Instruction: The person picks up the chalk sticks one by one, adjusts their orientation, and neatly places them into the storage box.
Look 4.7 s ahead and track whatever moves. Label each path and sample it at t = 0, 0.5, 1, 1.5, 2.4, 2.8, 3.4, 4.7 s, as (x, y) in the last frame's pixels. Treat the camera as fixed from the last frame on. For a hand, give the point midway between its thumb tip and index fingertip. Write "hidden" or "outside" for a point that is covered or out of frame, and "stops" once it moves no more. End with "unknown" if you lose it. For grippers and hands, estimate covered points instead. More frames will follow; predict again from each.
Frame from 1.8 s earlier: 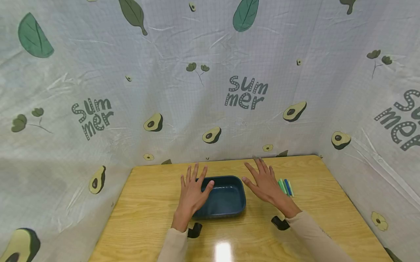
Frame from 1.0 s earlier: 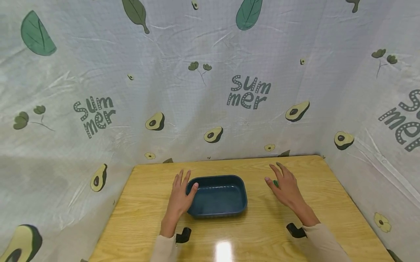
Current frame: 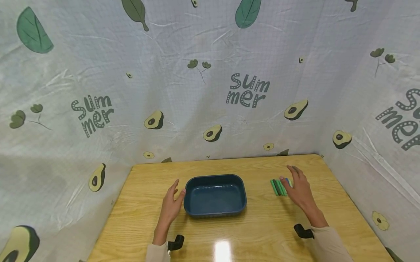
left hand: (179, 184) (180, 189) (181, 193) (182, 195) stops
right hand: (282, 172) (288, 174) (290, 179) (293, 182) stops

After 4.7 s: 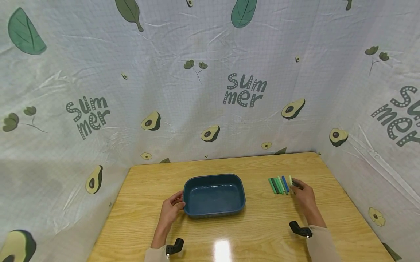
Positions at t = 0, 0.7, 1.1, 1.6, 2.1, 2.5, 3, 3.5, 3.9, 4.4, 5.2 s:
pale yellow-green chalk stick: (291, 185) (280, 182) (275, 180) (261, 178) (246, 178) (233, 181) (218, 187) (208, 192) (201, 197) (199, 200) (196, 203)
right hand: (290, 182) (280, 177) (274, 173) (260, 173) (245, 173) (231, 176) (216, 183) (206, 188) (199, 193) (196, 197) (203, 189)

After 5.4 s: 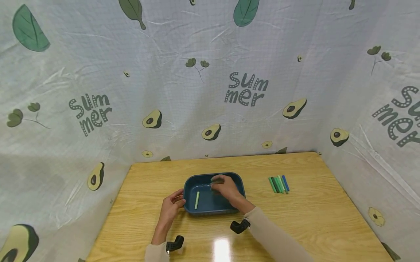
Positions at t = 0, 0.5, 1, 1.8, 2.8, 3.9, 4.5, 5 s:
right hand: (209, 183) (225, 175) (245, 171) (279, 175) (291, 180) (285, 183) stops

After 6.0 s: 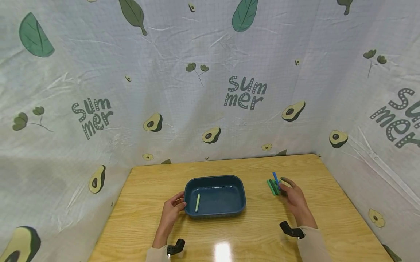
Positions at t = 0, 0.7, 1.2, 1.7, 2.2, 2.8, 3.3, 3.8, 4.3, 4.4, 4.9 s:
blue chalk stick: (277, 181) (266, 183) (260, 181) (248, 181) (235, 182) (218, 188) (210, 195) (207, 199) (200, 205) stops
right hand: (278, 180) (265, 179) (258, 176) (247, 176) (233, 177) (216, 184) (208, 191) (204, 195) (203, 198) (203, 198) (209, 190)

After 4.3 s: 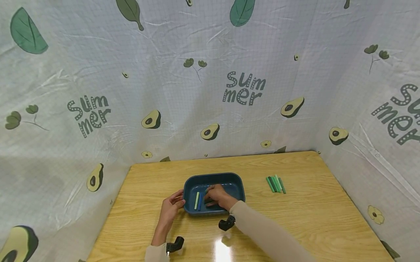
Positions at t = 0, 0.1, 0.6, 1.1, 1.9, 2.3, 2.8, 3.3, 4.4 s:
right hand: (202, 195) (202, 195) (208, 188) (222, 180) (259, 175) (271, 177) (282, 179) (287, 179) (284, 184)

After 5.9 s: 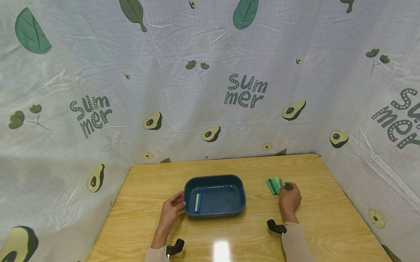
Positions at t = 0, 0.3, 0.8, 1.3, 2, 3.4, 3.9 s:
gray-green chalk stick: (282, 185) (284, 186) (284, 186) (277, 187) (265, 188) (229, 186) (217, 191)
right hand: (283, 185) (284, 185) (283, 184) (277, 182) (264, 182) (229, 180) (216, 185)

